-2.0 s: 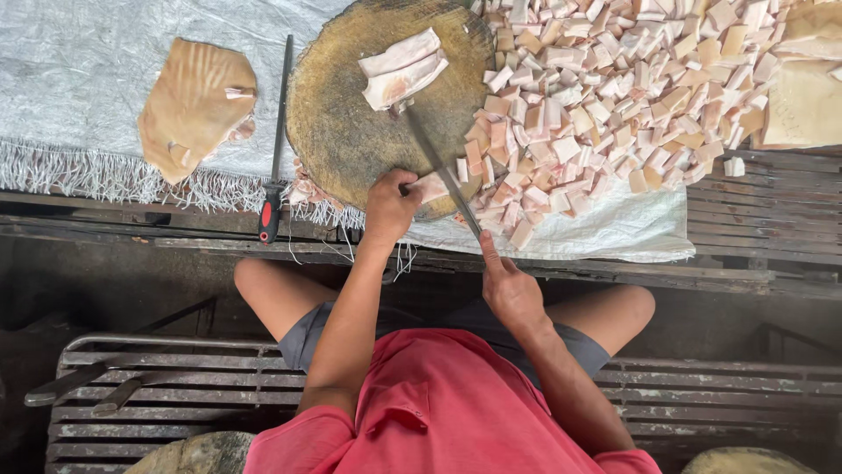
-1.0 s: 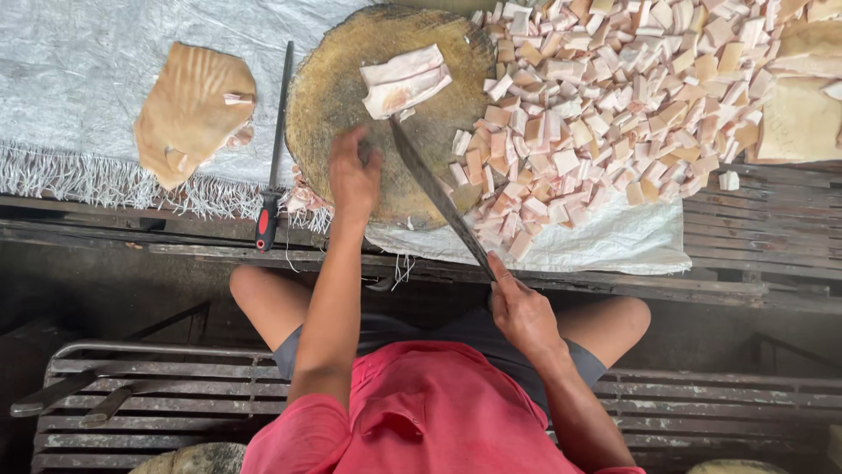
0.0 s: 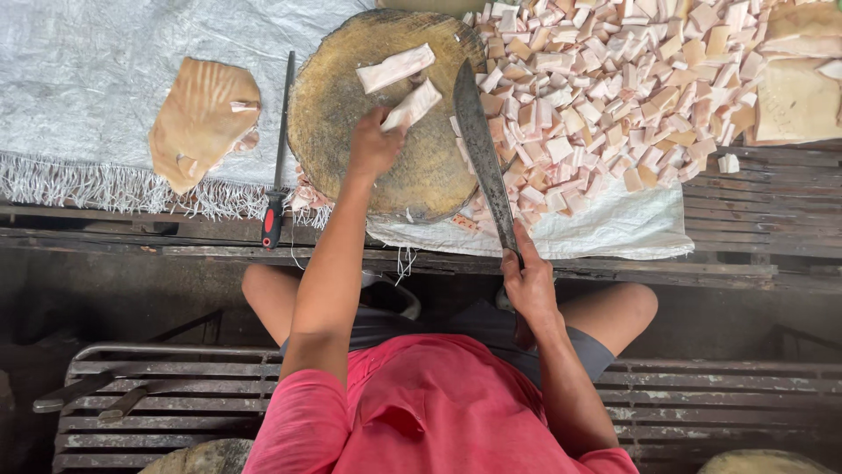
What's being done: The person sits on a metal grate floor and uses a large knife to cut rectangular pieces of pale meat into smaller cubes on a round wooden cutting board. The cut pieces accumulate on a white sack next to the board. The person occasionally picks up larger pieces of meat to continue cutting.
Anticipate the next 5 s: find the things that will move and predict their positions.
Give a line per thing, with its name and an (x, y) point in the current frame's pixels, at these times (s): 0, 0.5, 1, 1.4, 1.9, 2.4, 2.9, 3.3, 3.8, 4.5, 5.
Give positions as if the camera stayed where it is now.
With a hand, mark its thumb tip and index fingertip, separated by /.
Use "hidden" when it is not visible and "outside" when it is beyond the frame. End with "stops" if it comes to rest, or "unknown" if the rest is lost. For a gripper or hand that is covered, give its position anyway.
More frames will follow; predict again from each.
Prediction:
large knife: (489, 174) (485, 186) (457, 163) (547, 140) (520, 145) (518, 146) (516, 147) (471, 153) (454, 165) (513, 121) (515, 166)
pale meat strip with pink patch: (410, 108) (425, 188) (420, 193) (416, 196) (416, 196) (418, 199) (418, 198) (420, 196) (418, 195) hidden hidden
pale meat strip: (396, 68) (396, 68) (396, 68) (396, 68) (396, 68) (396, 68) (396, 68) (396, 68) (396, 68) (400, 75) (438, 162)
left hand: (401, 130)/(395, 119) (412, 202)/(409, 199) (390, 207)/(389, 200) (395, 204)/(391, 200) (401, 203)/(395, 198) (407, 202)/(401, 199) (412, 198)/(402, 194) (412, 196)/(406, 194) (385, 190)/(382, 179) (394, 103)/(387, 73) (426, 191)/(420, 161)
right hand: (510, 254)/(521, 221) (508, 272)/(517, 236) (496, 268)/(494, 231) (527, 263)/(552, 235) (513, 260)/(535, 233) (508, 262)/(533, 235) (510, 265)/(536, 238) (508, 270)/(516, 232) (491, 268)/(496, 227) (539, 201)/(541, 162) (531, 225)/(527, 188)

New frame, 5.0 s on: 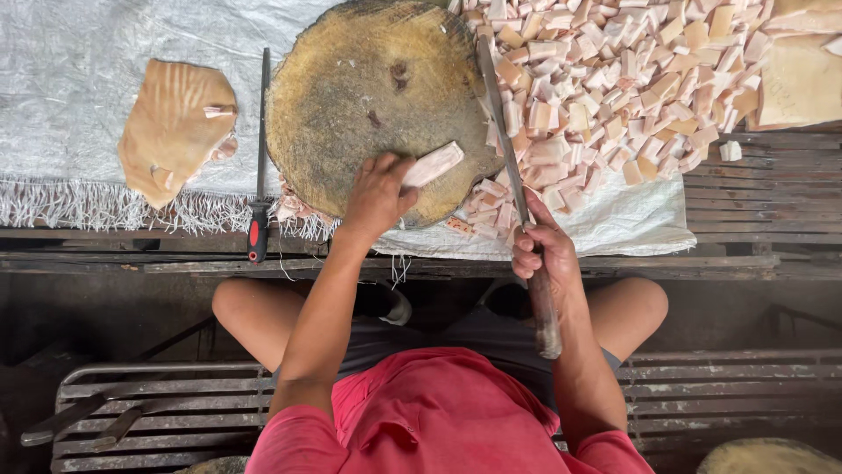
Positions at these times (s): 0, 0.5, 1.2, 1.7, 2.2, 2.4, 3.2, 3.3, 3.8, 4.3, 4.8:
large knife: (510, 165) (528, 125) (486, 136) (446, 161) (425, 187) (449, 167) (425, 199) (464, 150) (558, 138) (411, 139) (261, 148)
pale meat strip: (428, 167) (425, 171) (419, 185) (412, 189) (406, 195) (404, 195) hidden hidden hidden hidden hidden
small meat cube: hidden hidden hidden hidden hidden hidden (391, 64) (391, 64) (437, 57) hidden hidden
left hand: (417, 193)/(410, 161) (399, 202)/(407, 175) (402, 212)/(398, 188) (405, 213)/(400, 190) (405, 212)/(400, 191) (403, 212)/(396, 190) (371, 207)/(369, 185) (387, 200)/(383, 174) (445, 76)/(442, 46) (312, 141)/(299, 115) (206, 174)/(176, 146)
right hand: (529, 228)/(524, 188) (537, 236)/(554, 200) (510, 260)/(520, 222) (492, 267)/(489, 227) (480, 280)/(472, 241) (500, 274)/(500, 234) (487, 269)/(479, 236) (514, 228)/(507, 192) (555, 211)/(573, 173) (427, 206)/(435, 167) (298, 206)/(294, 169)

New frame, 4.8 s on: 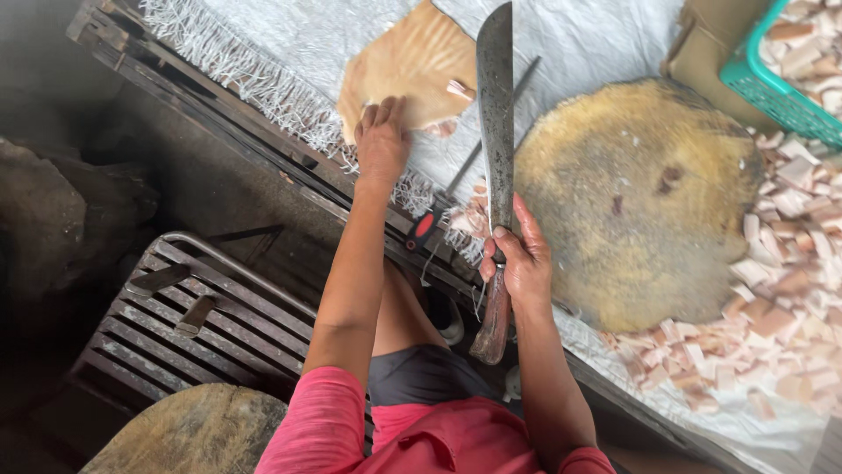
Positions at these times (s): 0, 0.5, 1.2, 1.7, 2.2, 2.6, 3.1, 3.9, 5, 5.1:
large knife: (499, 158) (485, 155) (503, 151) (799, 320) (690, 318) (677, 312) (671, 284) (645, 278) (628, 253) (622, 255)
large slab of pork skin: (410, 72) (399, 71) (417, 67) (689, 248) (719, 264) (729, 272) (725, 276) (706, 266) (710, 284) (710, 284)
small meat scrap: hidden hidden hidden hidden hidden hidden hidden hidden (560, 237) (516, 213)
left hand: (406, 133)/(401, 95) (429, 133)/(425, 68) (402, 64)/(407, 56) (628, 245)/(625, 218) (654, 267)/(676, 242) (656, 257)/(659, 244) (640, 255)/(645, 244) (618, 242)/(619, 231) (567, 241)/(558, 236) (514, 212)/(508, 209)
right hand: (498, 231)/(512, 193) (486, 222)/(502, 185) (503, 234)/(518, 193) (720, 406)/(771, 373) (655, 378)/(684, 349) (629, 367)/(664, 346) (628, 345)/(658, 318) (614, 348)/(639, 314) (607, 329)/(637, 299) (603, 331)/(629, 299)

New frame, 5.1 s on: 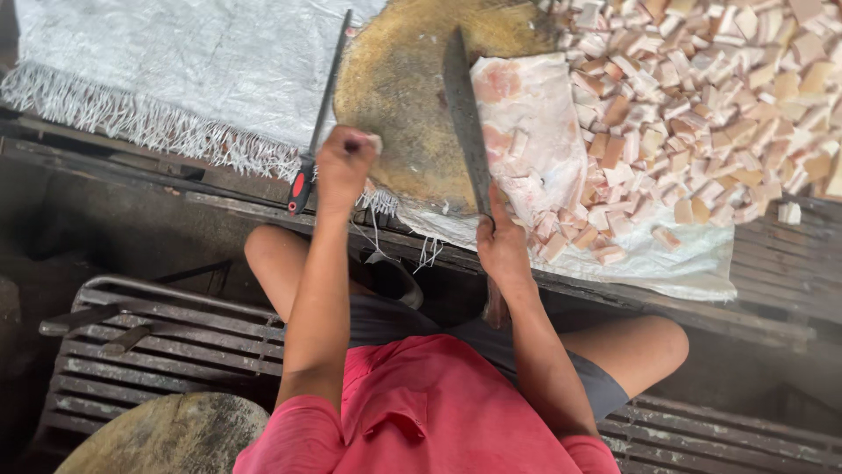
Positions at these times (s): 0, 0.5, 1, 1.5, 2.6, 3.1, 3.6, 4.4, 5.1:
large knife: (472, 145) (508, 152) (634, 203) (643, 196) (484, 185) (599, 176) (502, 187) (475, 176) (474, 175)
large slab of pork skin: (529, 134) (529, 134) (542, 135) (534, 151) (451, 146) (450, 149) (448, 167) (448, 172) (395, 162)
left hand: (370, 142)/(364, 140) (390, 131)/(386, 113) (546, 140)/(553, 90) (580, 121)/(579, 57) (435, 192)/(407, 157) (431, 192)/(408, 160) (427, 212)/(410, 177) (427, 226)/(406, 191) (381, 160)/(384, 136)
right hand: (485, 219)/(495, 182) (508, 232)/(525, 191) (599, 277)/(633, 250) (609, 268)/(640, 243) (512, 283)/(519, 246) (553, 277)/(581, 239) (523, 287)/(534, 251) (504, 279)/(508, 239) (502, 267)/(509, 226)

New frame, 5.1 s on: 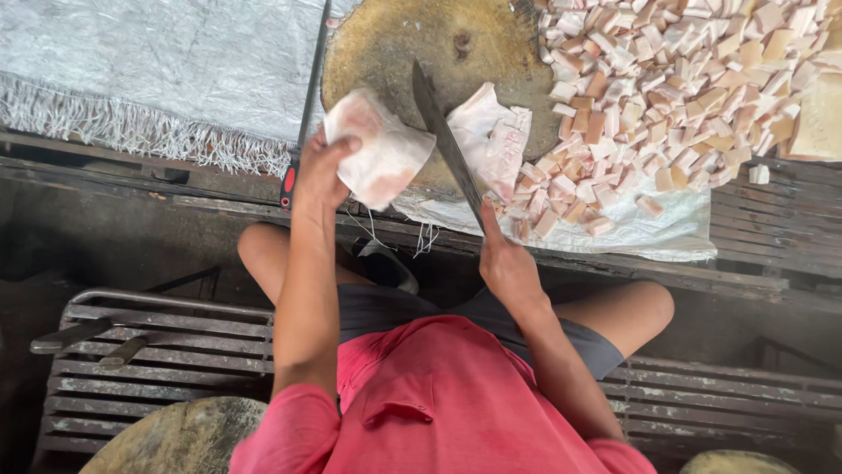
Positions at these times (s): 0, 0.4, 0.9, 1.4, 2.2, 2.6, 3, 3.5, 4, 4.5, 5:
large knife: (454, 158) (446, 149) (516, 145) (541, 158) (477, 149) (662, 129) (492, 162) (458, 155) (460, 158) (491, 144) (468, 122)
large slab of pork skin: (376, 147) (311, 92) (437, 132) (495, 106) (446, 153) (446, 153) (443, 162) (432, 158) (431, 161) (440, 154) (439, 151)
ragged half slab of pork skin: (492, 138) (492, 138) (552, 139) (546, 147) (537, 159) stops
meat strip with tan rind: hidden hidden hidden hidden hidden hidden hidden (486, 133) (486, 133) (507, 112) (510, 112)
left hand: (360, 148)/(361, 123) (305, 77)/(306, 52) (408, 122)/(400, 101) (495, 106)/(489, 96) (422, 175)/(390, 143) (421, 177)/(394, 147) (419, 180)/(405, 156) (423, 192)/(391, 158) (424, 190)/(399, 157) (440, 178)/(420, 152) (422, 182)/(397, 164)
right hand: (488, 246)/(492, 205) (480, 231)/(483, 189) (528, 217)/(539, 182) (537, 244)/(558, 207) (510, 241)/(511, 204) (586, 239)/(629, 215) (526, 241)/(530, 200) (495, 242)/(494, 206) (493, 258)/(497, 219) (513, 233)/(520, 198) (516, 235)/(520, 197)

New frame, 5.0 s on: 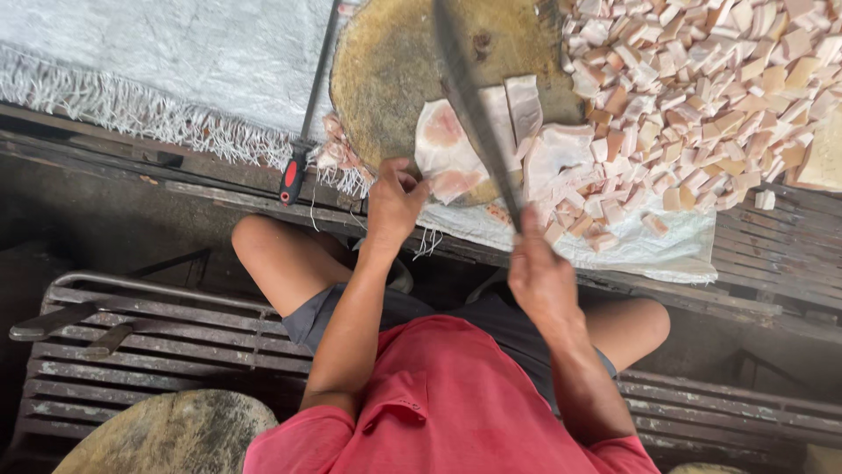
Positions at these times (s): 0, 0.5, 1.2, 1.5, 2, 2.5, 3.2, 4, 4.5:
large knife: (482, 125) (457, 166) (460, 146) (511, 154) (578, 132) (581, 132) (579, 149) (570, 156) (578, 156)
ragged half slab of pork skin: (558, 166) (558, 166) (558, 166) (558, 166) (558, 166) (558, 166) (558, 166) (558, 166) (537, 165)
meat strip with tan rind: (525, 112) (525, 112) (525, 112) (525, 112) (506, 123) (489, 125) (463, 129) (363, 106) (363, 106)
pale pink meat strip: (497, 125) (497, 125) (497, 125) (497, 125) (486, 163) (485, 169) (467, 139) hidden hidden
pale pink meat strip: hidden hidden (469, 123) (469, 123) (469, 123) (467, 147) (460, 142) (365, 57) (365, 57)
meat strip with reddish end: hidden hidden (397, 97) (387, 72) stops
left hand: (428, 183)/(402, 162) (441, 177)/(409, 141) (374, 85)/(373, 82) (400, 99)/(444, 51) (433, 159)/(511, 134) (431, 164)/(489, 135) (423, 142)/(431, 130) (515, 159)/(505, 121) (538, 160)/(534, 148)
right hand: (523, 246)/(532, 208) (496, 244)/(500, 207) (497, 237)/(500, 195) (518, 230)/(531, 188) (556, 190)/(585, 159) (558, 192)/(588, 159) (558, 192)/(588, 159) (554, 193)/(582, 164) (563, 203)/(589, 174)

